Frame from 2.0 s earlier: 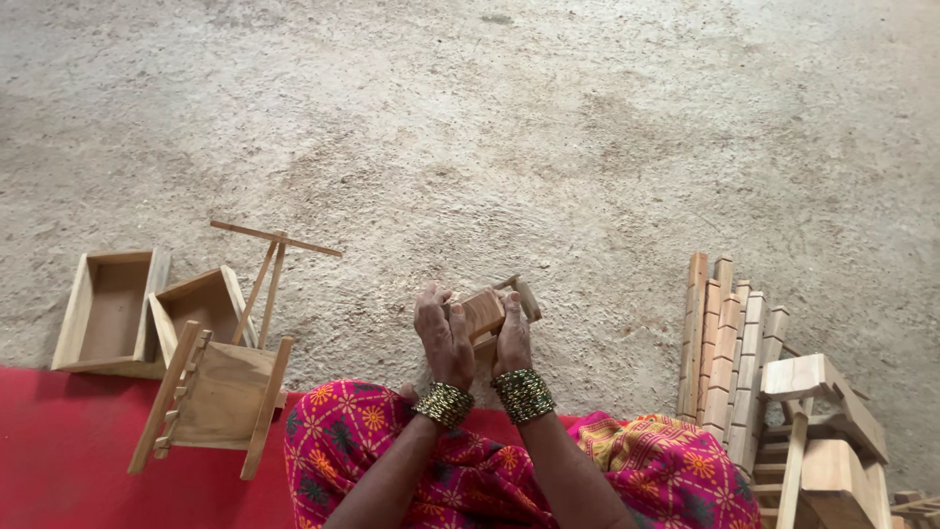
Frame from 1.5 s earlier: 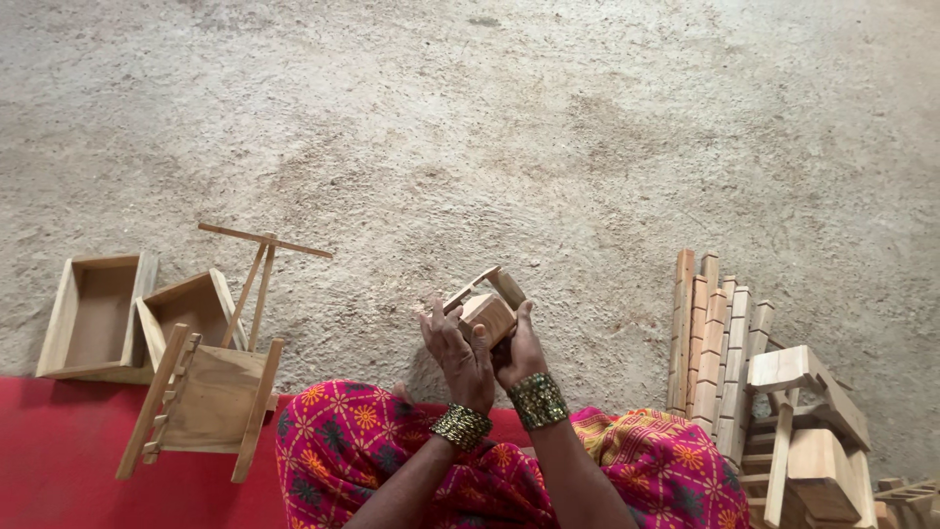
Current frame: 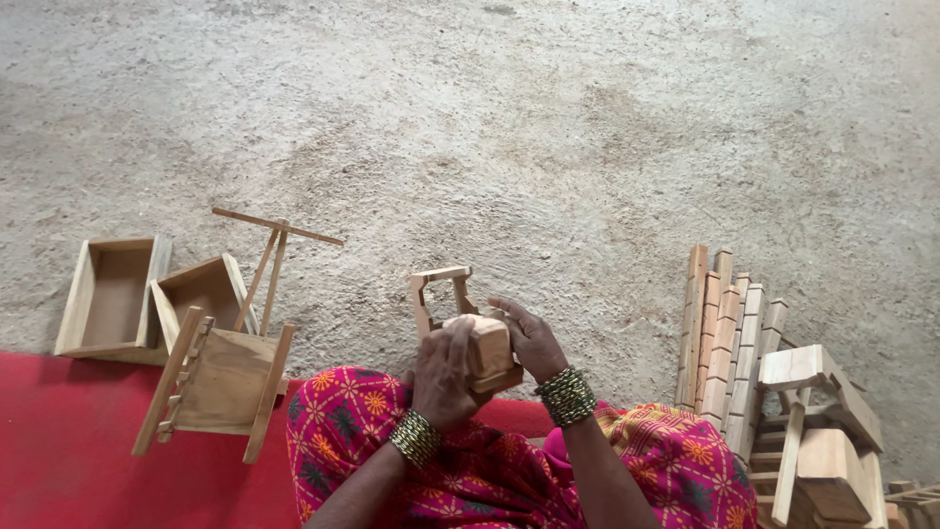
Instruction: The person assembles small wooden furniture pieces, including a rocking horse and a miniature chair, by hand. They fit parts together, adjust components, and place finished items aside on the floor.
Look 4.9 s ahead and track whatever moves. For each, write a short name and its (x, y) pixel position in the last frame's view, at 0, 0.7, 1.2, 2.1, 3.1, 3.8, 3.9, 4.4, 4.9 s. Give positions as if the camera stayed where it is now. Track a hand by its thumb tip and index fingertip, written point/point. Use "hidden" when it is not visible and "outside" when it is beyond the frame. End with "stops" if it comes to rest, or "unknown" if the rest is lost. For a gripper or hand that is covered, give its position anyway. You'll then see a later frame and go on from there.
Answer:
wooden toy truck body: (470, 332) (471, 335) (480, 339) (452, 311) (460, 301) stops
small reddish sandpaper piece: (496, 313) (508, 321) (521, 329) (481, 308) (511, 295) (527, 297) (526, 298) (499, 288) (502, 288)
left hand: (505, 384)/(468, 317) (508, 387)/(471, 320) (519, 404)/(501, 339) (498, 332)/(453, 287) (493, 333)/(456, 273) (498, 355)/(452, 273) (492, 354)/(450, 273) (482, 334)/(455, 273) (484, 343)/(463, 282)
right hand: (505, 319)/(491, 303) (503, 328)/(497, 317) (533, 329)/(525, 311) (487, 338)/(477, 323) (524, 307)/(520, 297) (527, 319)/(532, 302) (528, 319)/(533, 302) (503, 300)/(498, 292) (507, 314)/(500, 299)

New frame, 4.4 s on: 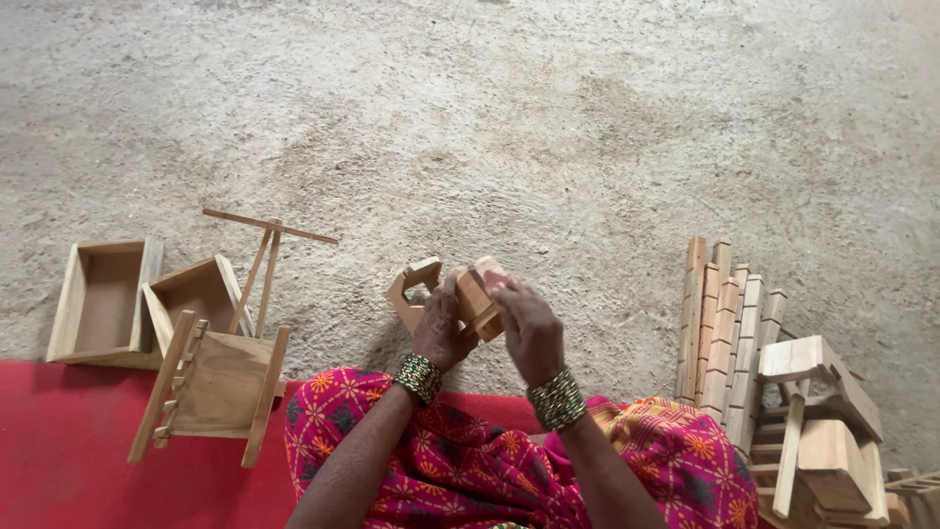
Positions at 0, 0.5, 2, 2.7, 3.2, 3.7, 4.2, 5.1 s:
wooden toy truck body: (455, 298) (457, 303) (486, 333) (499, 353) (497, 353) (499, 354) (467, 296) (461, 305)
small reddish sandpaper piece: (496, 284) (500, 283) (538, 310) (548, 320) (547, 321) (548, 321) (557, 307) (512, 275)
left hand: (480, 329)/(452, 269) (482, 338)/(461, 278) (497, 352)/(518, 327) (525, 418)/(525, 398) (468, 338)/(445, 340) (477, 328)/(478, 329) (431, 273)/(436, 277) (425, 280)/(433, 285)
right hand: (501, 296)/(496, 288) (506, 310)/(498, 295) (552, 307)/(548, 295) (561, 311)/(562, 305) (561, 311)/(562, 304) (561, 316)/(563, 306) (573, 312)/(573, 299) (511, 282)/(502, 276)

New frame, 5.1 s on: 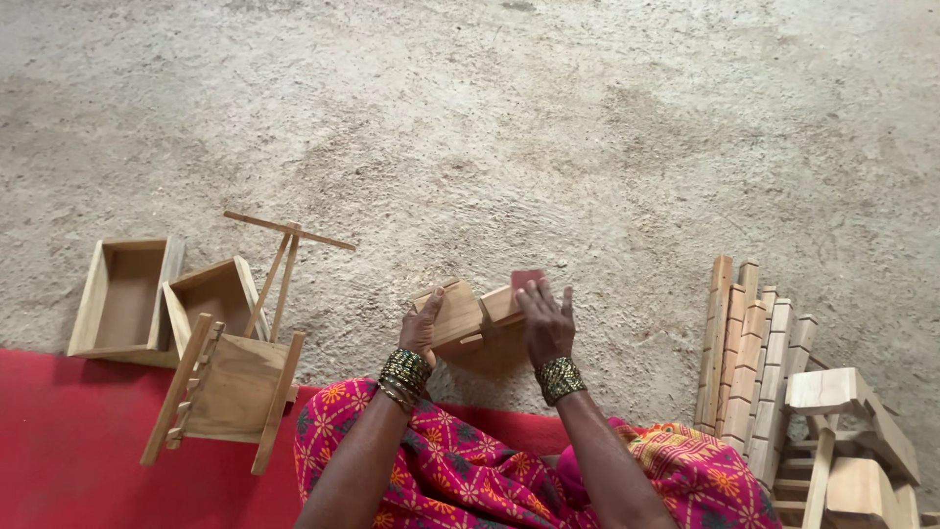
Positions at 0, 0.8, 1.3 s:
wooden toy truck body: (474, 313) (486, 310) (498, 305)
small reddish sandpaper piece: (527, 285) (505, 314) (471, 319)
left hand: (440, 287)/(447, 292) (430, 281)/(455, 285) (425, 278)/(467, 290)
right hand: (526, 293)/(517, 286) (510, 322)/(505, 315) (465, 337)/(462, 325)

